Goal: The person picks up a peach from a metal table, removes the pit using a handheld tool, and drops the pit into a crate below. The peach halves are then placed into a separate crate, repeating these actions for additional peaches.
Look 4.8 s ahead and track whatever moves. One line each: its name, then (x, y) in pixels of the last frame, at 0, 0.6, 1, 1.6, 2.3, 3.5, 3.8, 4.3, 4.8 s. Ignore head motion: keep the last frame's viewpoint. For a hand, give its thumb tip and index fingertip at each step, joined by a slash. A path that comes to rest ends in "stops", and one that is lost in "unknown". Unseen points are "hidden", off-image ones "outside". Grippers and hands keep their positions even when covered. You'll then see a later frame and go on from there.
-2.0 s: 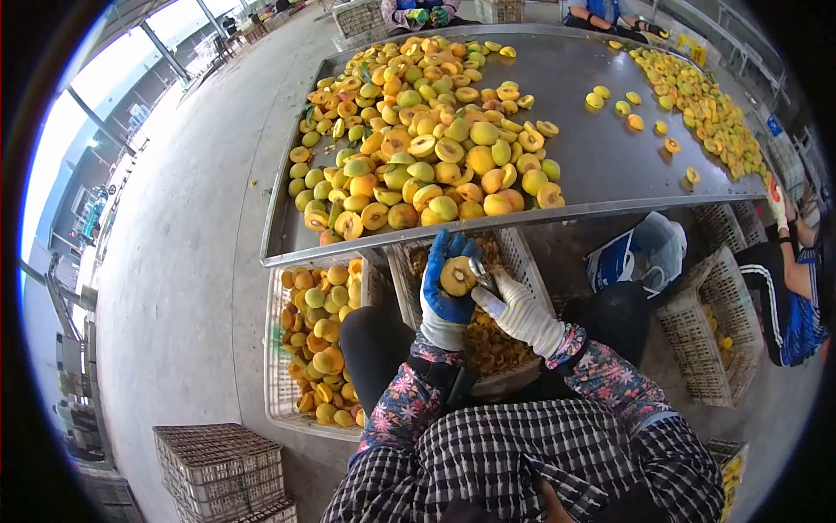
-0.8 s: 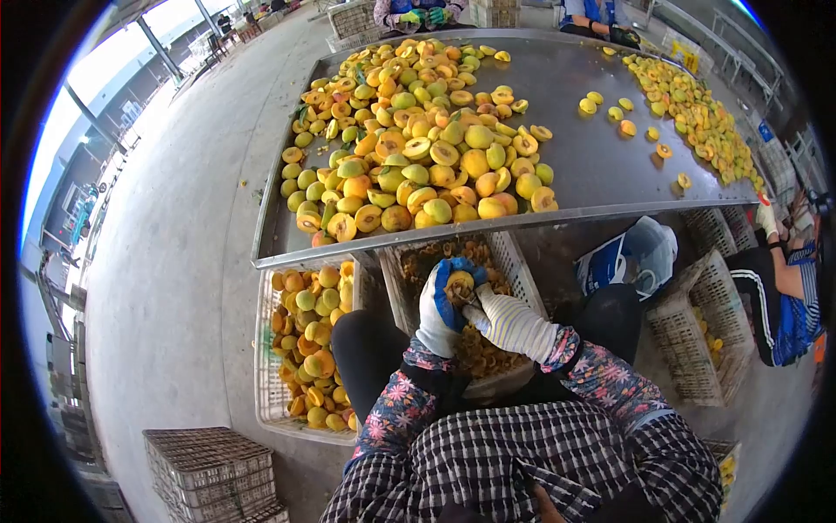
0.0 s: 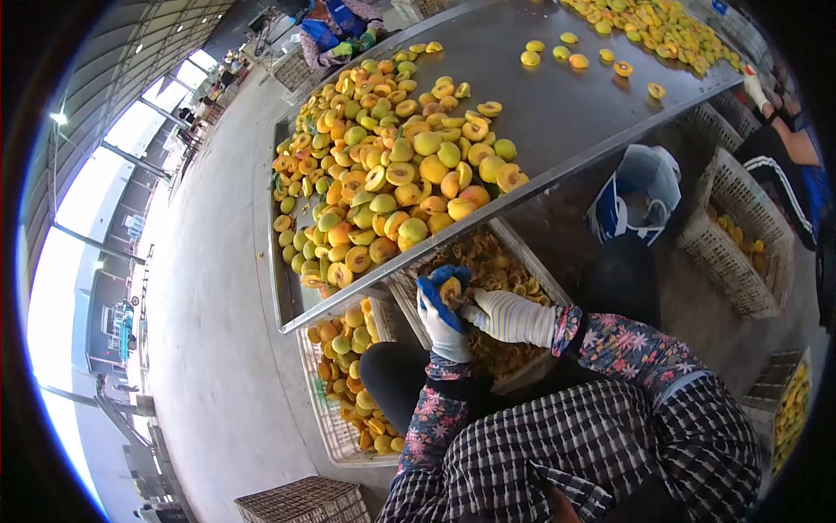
metal pitting tool: (462, 302) (470, 305) (460, 304) (487, 309) (477, 287) (452, 298) (458, 306) (459, 301) (461, 308)
yellow-green peach half: (413, 230) (413, 230) (413, 230) (413, 230) (390, 242) (439, 290) (445, 291) (444, 290) (450, 294)
left hand: (427, 281)/(452, 272) (453, 268)/(472, 278) (439, 266)/(462, 275) (362, 276)/(355, 270) (366, 237)/(376, 222) (441, 289)/(430, 268) (433, 286)/(438, 274) (408, 284)/(436, 266) (420, 273)/(447, 275)
right hand: (462, 310)/(470, 302) (467, 311)/(477, 328) (465, 308)/(476, 332) (498, 321)/(498, 301) (487, 298)/(483, 276) (461, 313)/(467, 292) (462, 321)/(468, 302) (457, 316)/(463, 313) (461, 321)/(468, 308)

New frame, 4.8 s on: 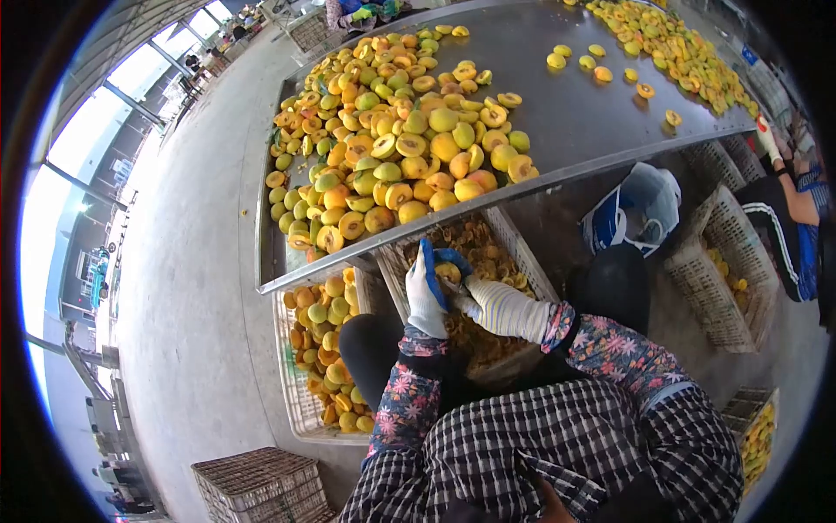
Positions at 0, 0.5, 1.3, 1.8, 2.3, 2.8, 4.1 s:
metal pitting tool: (457, 289) (456, 283) (478, 286) (481, 294) (471, 262) (452, 267) (450, 290)
golden peach half: (413, 212) (413, 212) (413, 212) (400, 192) (405, 239) (438, 258) (444, 277)
left hand: (422, 247)/(448, 253) (423, 236)/(445, 248) (372, 226)/(363, 223) (428, 207)/(398, 192) (373, 232)/(391, 209) (415, 247)/(431, 231) (422, 243)/(451, 250)
right hand: (457, 303)/(463, 290) (456, 289)/(456, 308) (491, 300)/(485, 281) (495, 307)/(489, 289) (479, 287)/(484, 268) (460, 284)/(468, 268) (450, 303)/(449, 312)

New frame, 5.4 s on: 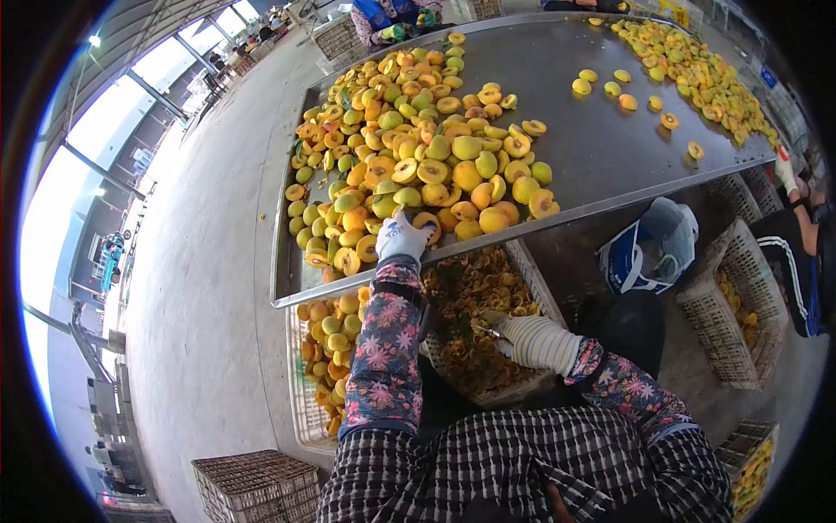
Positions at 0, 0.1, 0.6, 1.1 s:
metal pitting tool: (489, 331) (488, 331) (469, 302) (459, 311)
orange peach half: (426, 228) (429, 227) (437, 286) (444, 299)
left hand: (432, 226)/(401, 217) (436, 231)/(405, 215) (402, 264)/(428, 264) (407, 288)/(443, 282)
right hand: (501, 344)/(496, 324) (499, 344)/(494, 321) (471, 328)/(478, 311) (465, 328)/(476, 313)

